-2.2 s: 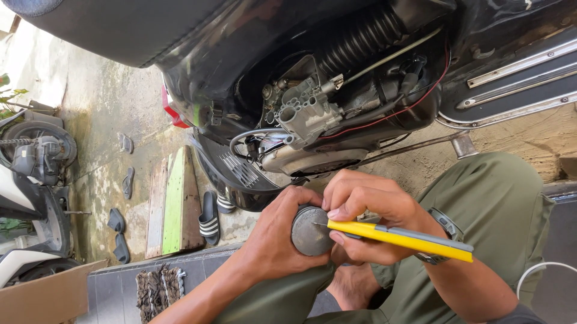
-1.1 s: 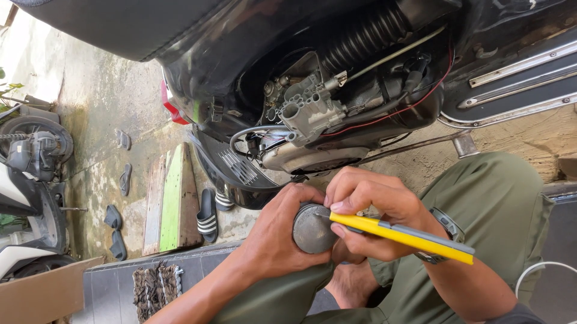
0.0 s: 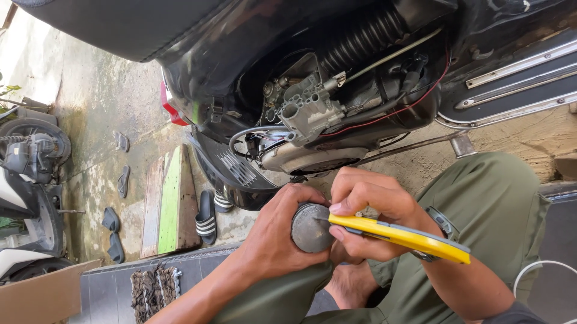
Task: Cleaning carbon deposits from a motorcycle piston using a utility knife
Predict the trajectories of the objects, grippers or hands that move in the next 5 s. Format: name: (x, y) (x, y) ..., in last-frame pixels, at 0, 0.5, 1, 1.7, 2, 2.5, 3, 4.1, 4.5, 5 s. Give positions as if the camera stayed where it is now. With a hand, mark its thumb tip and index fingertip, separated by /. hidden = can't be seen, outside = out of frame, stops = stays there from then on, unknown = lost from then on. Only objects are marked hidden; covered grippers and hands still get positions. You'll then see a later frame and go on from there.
gray metal piston: (312, 229) (313, 229) (315, 230) (318, 230) (317, 229) (317, 229) (319, 232) (302, 274) (299, 295) (294, 316)
yellow utility knife: (398, 236) (399, 234) (401, 233) (406, 235) (405, 236) (407, 239) (416, 235) outside outside outside
left hand: (331, 245)/(320, 203) (336, 247)/(322, 205) (341, 248)/(325, 204) (341, 247)/(327, 204) (338, 247)/(326, 204) (335, 247)/(326, 203) (337, 250)/(327, 206) (332, 301)/(349, 288) (326, 307)/outside outside/(292, 281)
right hand: (333, 227)/(341, 215) (334, 228)/(339, 215) (336, 228)/(342, 211) (340, 227)/(345, 212) (340, 224)/(345, 212) (339, 229)/(347, 221) (348, 210)/(354, 196) (418, 289)/(455, 292) outside outside

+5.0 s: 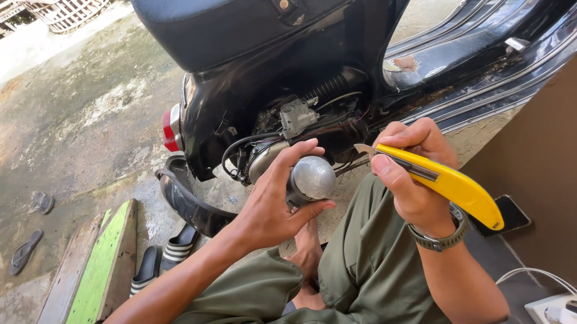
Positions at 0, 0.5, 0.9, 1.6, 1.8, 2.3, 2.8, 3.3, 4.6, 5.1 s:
gray metal piston: (310, 182) (311, 177) (300, 171) (291, 182) (292, 182) (299, 195) (301, 194) (304, 197) (302, 198) (297, 197)
yellow utility knife: (437, 179) (481, 164) (437, 155) (344, 166) (341, 172) (345, 174) (350, 173) (345, 182) (336, 188) (336, 189)
left hand: (331, 205)/(313, 143) (330, 206)/(320, 141) (318, 193)/(301, 148) (288, 189)/(294, 164) (294, 192)/(294, 164) (283, 189)/(303, 175) (294, 195)/(303, 178) (298, 198)/(304, 184) (304, 202)/(302, 187) (298, 199)/(296, 184)
right hand: (375, 157)/(389, 145) (424, 138)/(429, 133) (368, 148)/(378, 132) (313, 171)/(316, 161) (314, 179)/(312, 166) (318, 182)/(317, 170) (318, 183)/(320, 172) (311, 187)/(318, 180) (308, 188)/(313, 180) (306, 190)/(312, 181)

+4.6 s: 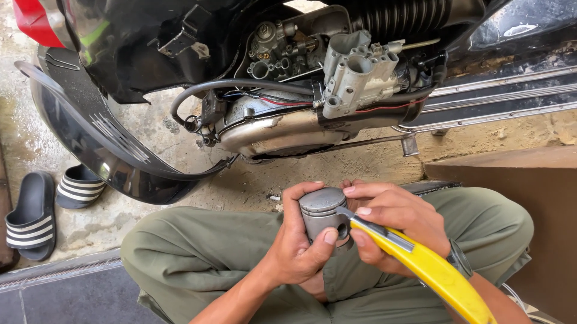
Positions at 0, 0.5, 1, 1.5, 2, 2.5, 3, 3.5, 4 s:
gray metal piston: (325, 218) (324, 225) (328, 270) (336, 315) (336, 314) (326, 296) (315, 282) (368, 247) (372, 228)
yellow utility knife: (422, 261) (428, 271) outside outside outside outside outside (530, 281) (505, 262)
left hand: (333, 233)/(322, 191) (333, 238)/(319, 192) (333, 295)/(319, 224) outside/(327, 253) outside/(325, 259) (333, 319)/(318, 248) (323, 301)/(305, 232) (387, 267)/(354, 193) (393, 249)/(344, 176)
right hand: (359, 232)/(365, 214) (360, 242)/(369, 222) (377, 287)/(386, 265) outside/(408, 313) outside/(397, 323) outside/(378, 321) (360, 295)/(374, 287) (426, 243)/(436, 234) (422, 235)/(434, 218)

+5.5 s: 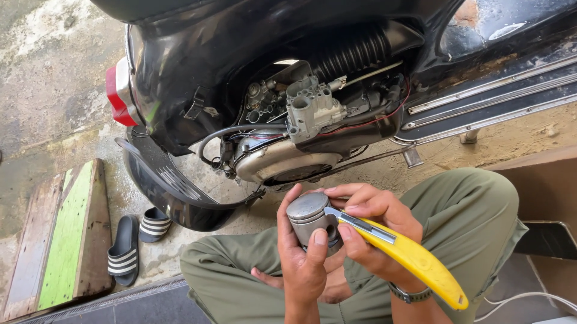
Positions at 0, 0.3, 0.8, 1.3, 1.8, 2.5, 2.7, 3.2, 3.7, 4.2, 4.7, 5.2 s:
yellow utility knife: (402, 252) (403, 248) (407, 237) (404, 249) (395, 265) (405, 261) (403, 260) (401, 256) (414, 248) (406, 253) (395, 261) (389, 263)
left hand: (320, 232)/(299, 188) (318, 232)/(297, 186) (314, 231)/(292, 186) (314, 235)/(293, 187) (311, 236)/(293, 188) (312, 239)/(293, 190) (313, 237)/(291, 190) (316, 237)/(288, 189) (307, 242)/(294, 190) (302, 238)/(301, 198) stops
right hand: (344, 228)/(353, 216) (342, 224)/(352, 211) (343, 221)/(353, 208) (336, 229)/(345, 216) (332, 235)/(342, 224) (341, 231)/(349, 219) (338, 233)/(347, 221) (335, 239)/(340, 222) (355, 228)/(361, 211) (344, 233)/(354, 220) (334, 233)/(348, 224) (327, 238)/(340, 226)

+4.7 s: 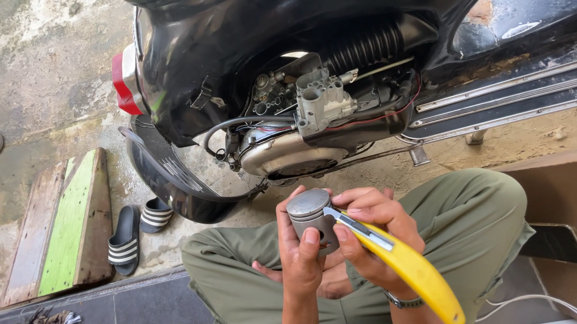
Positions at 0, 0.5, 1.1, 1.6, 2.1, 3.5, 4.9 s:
yellow utility knife: (403, 257) (396, 258) (401, 261) (401, 266) (396, 265) (405, 254) (413, 245)
right hand: (341, 227)/(356, 218) (334, 231)/(348, 220) (338, 230)/(353, 221) (338, 234)/(353, 224) (332, 234)/(344, 225) (342, 228)/(355, 218) (348, 223)/(357, 212)

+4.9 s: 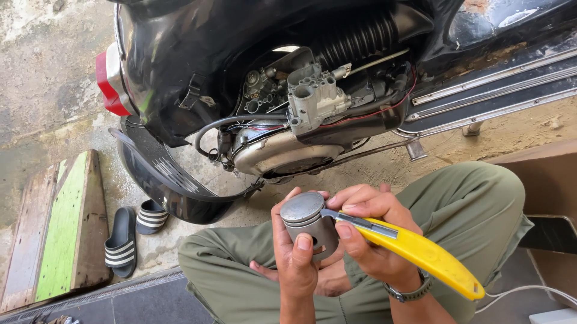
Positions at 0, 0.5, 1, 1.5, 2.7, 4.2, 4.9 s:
yellow utility knife: (410, 247) (412, 246) (416, 248) (413, 249) (408, 248) (398, 263) (400, 261)
left hand: (303, 238)/(300, 193) (302, 241)/(299, 193) (303, 243)/(299, 194) (301, 242)/(300, 194) (293, 242)/(303, 192) stops
right hand: (344, 225)/(352, 213) (344, 224)/(354, 213) (349, 226)/(355, 214) (346, 228)/(355, 215) (344, 229)/(349, 213) (332, 233)/(344, 224) (336, 232)/(346, 221)

